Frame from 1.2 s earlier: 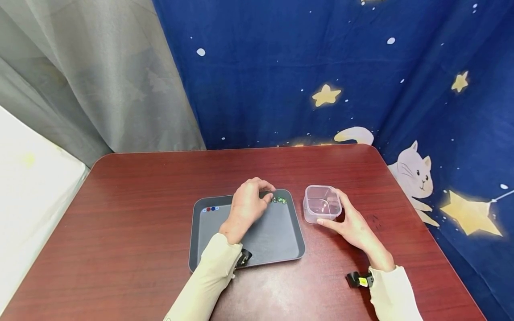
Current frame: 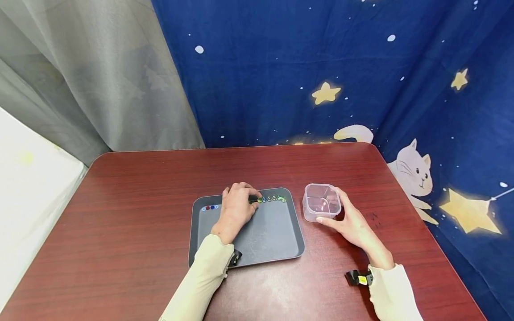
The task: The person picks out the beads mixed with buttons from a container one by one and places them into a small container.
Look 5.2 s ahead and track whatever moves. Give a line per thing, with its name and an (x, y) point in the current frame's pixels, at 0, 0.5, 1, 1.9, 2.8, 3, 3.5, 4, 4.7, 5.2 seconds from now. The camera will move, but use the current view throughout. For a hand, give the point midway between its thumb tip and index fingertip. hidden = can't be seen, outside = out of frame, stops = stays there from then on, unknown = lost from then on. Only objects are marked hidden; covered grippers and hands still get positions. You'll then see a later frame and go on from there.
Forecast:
clear bead with yellow swirl: (259, 200) (259, 200) (260, 201) (261, 202) (263, 198) (265, 196) (269, 192) (276, 190) (285, 190) (291, 191)
left hand: (255, 202) (255, 203) (256, 205) (256, 206) (258, 201) (260, 200) (264, 195) (271, 194) (281, 192) (286, 193)

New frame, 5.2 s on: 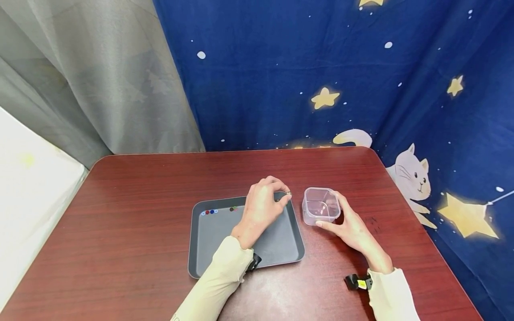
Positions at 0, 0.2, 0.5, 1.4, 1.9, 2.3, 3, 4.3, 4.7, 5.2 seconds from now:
clear bead with yellow swirl: (290, 193) (293, 194) (299, 198) (310, 201) (311, 205) (312, 206) (311, 207) hidden hidden hidden
left hand: (285, 196) (289, 197) (294, 201) (305, 204) (306, 208) (307, 209) (307, 209) (304, 208) (301, 206) (289, 203)

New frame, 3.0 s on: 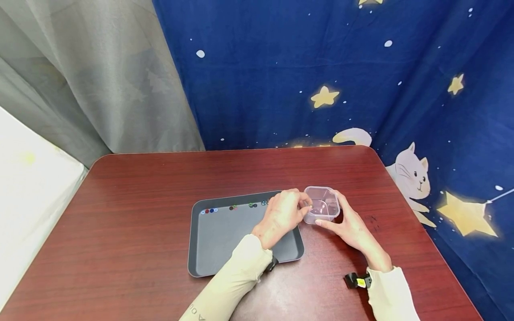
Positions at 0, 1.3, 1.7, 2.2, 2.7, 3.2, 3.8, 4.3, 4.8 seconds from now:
left hand: (306, 208) (304, 207) (301, 205) (289, 202) (280, 201) (269, 203) (261, 204) stops

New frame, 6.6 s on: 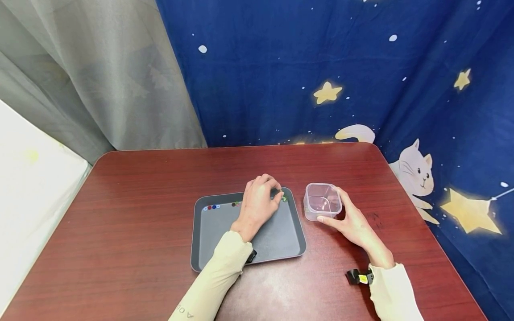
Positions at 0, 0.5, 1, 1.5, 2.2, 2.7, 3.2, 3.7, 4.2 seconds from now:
clear bead with green swirl: (282, 192) (287, 190) (292, 189) (299, 189) (306, 193) (309, 195) (311, 198) (313, 200) hidden
left hand: (277, 193) (282, 193) (287, 192) (295, 192) (302, 195) (305, 197) (307, 200) stops

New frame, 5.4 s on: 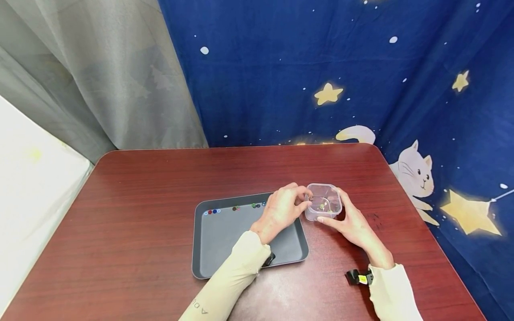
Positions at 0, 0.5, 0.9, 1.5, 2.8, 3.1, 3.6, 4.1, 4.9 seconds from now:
left hand: (306, 201) (302, 201) (296, 202) (283, 198) (263, 201) (260, 203) (257, 203) (255, 202) (263, 202)

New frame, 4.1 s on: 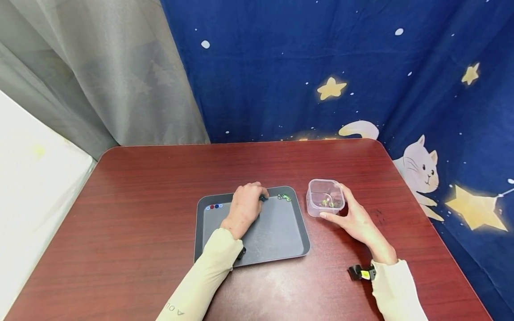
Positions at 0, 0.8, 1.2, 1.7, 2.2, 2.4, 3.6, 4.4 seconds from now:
clear bead with blue swirl: (263, 198) (270, 198) (277, 190) (286, 187) (292, 188) (296, 188) (307, 190) (313, 192)
left hand: (258, 199) (266, 198) (272, 192) (281, 190) (288, 190) (291, 190) (303, 192) (308, 194)

